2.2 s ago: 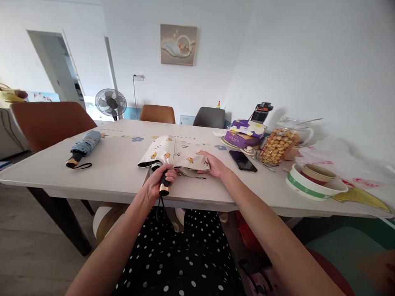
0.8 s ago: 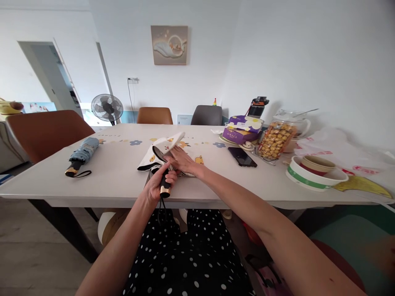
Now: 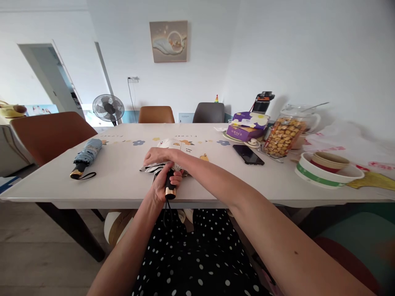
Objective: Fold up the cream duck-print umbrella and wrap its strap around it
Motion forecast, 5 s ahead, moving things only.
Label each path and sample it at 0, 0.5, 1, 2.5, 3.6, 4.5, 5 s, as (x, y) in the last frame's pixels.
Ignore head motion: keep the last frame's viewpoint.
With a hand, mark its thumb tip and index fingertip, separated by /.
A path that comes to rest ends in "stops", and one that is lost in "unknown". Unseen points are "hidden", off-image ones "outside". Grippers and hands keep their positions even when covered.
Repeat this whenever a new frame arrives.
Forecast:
cream duck-print umbrella: (170, 162) (174, 159) (177, 159) (179, 158) (169, 162) (173, 159) (177, 159)
right hand: (146, 163)/(149, 165) (205, 149)/(205, 153) (205, 161)/(210, 163) (211, 145)/(210, 146) (152, 147)/(154, 148) (175, 136)/(178, 141) (201, 140)/(203, 146)

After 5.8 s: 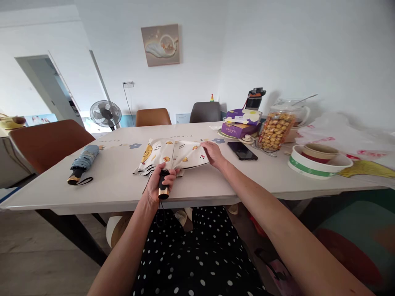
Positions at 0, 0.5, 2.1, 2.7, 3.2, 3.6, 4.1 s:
cream duck-print umbrella: (169, 159) (169, 159) (169, 158) (167, 159) (161, 158) (161, 156) (176, 154)
left hand: (166, 164)/(175, 166) (167, 164)/(172, 167) (169, 164)/(179, 166) (169, 166)/(175, 168) (161, 167)/(163, 168) (161, 166)/(164, 168) (182, 161)/(189, 166)
right hand: (201, 145)/(203, 148) (193, 152)/(192, 153) (193, 132)/(194, 135) (161, 130)/(171, 133) (159, 131)/(162, 141) (178, 150)/(180, 167) unknown

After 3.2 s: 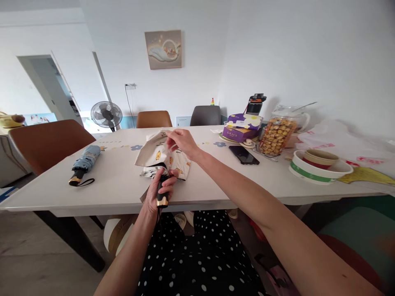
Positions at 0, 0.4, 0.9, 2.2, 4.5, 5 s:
cream duck-print umbrella: (165, 160) (165, 159) (180, 157) (184, 150) (195, 143) (188, 145)
left hand: (164, 169)/(167, 171) (165, 168)/(167, 171) (186, 164)/(193, 170) (163, 126)/(161, 130) unknown
right hand: (164, 134)/(167, 144) (182, 153)/(184, 170) unknown

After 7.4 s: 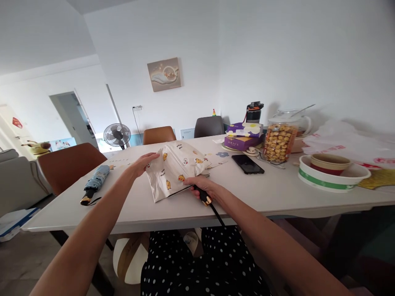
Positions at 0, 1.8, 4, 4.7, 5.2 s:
cream duck-print umbrella: (179, 169) (191, 161) (187, 167) (185, 169) (181, 172)

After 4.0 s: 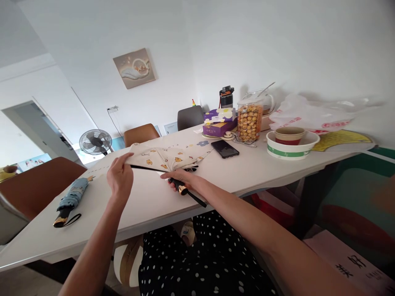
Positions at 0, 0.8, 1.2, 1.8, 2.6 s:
cream duck-print umbrella: (164, 162) (164, 165) (159, 168) (155, 173) (165, 162)
left hand: (128, 165)/(133, 154) (134, 190)/(139, 180) (136, 185)/(137, 181) (132, 172)/(133, 172) (160, 160)/(155, 160)

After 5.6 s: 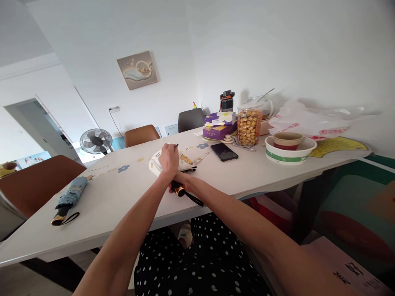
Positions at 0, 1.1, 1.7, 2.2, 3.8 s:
cream duck-print umbrella: (173, 164) (160, 170) (158, 167) (157, 171) (160, 161)
left hand: (175, 146)/(176, 148) (132, 193)/(131, 192) (134, 189)/(128, 187) (131, 169)/(134, 172) unknown

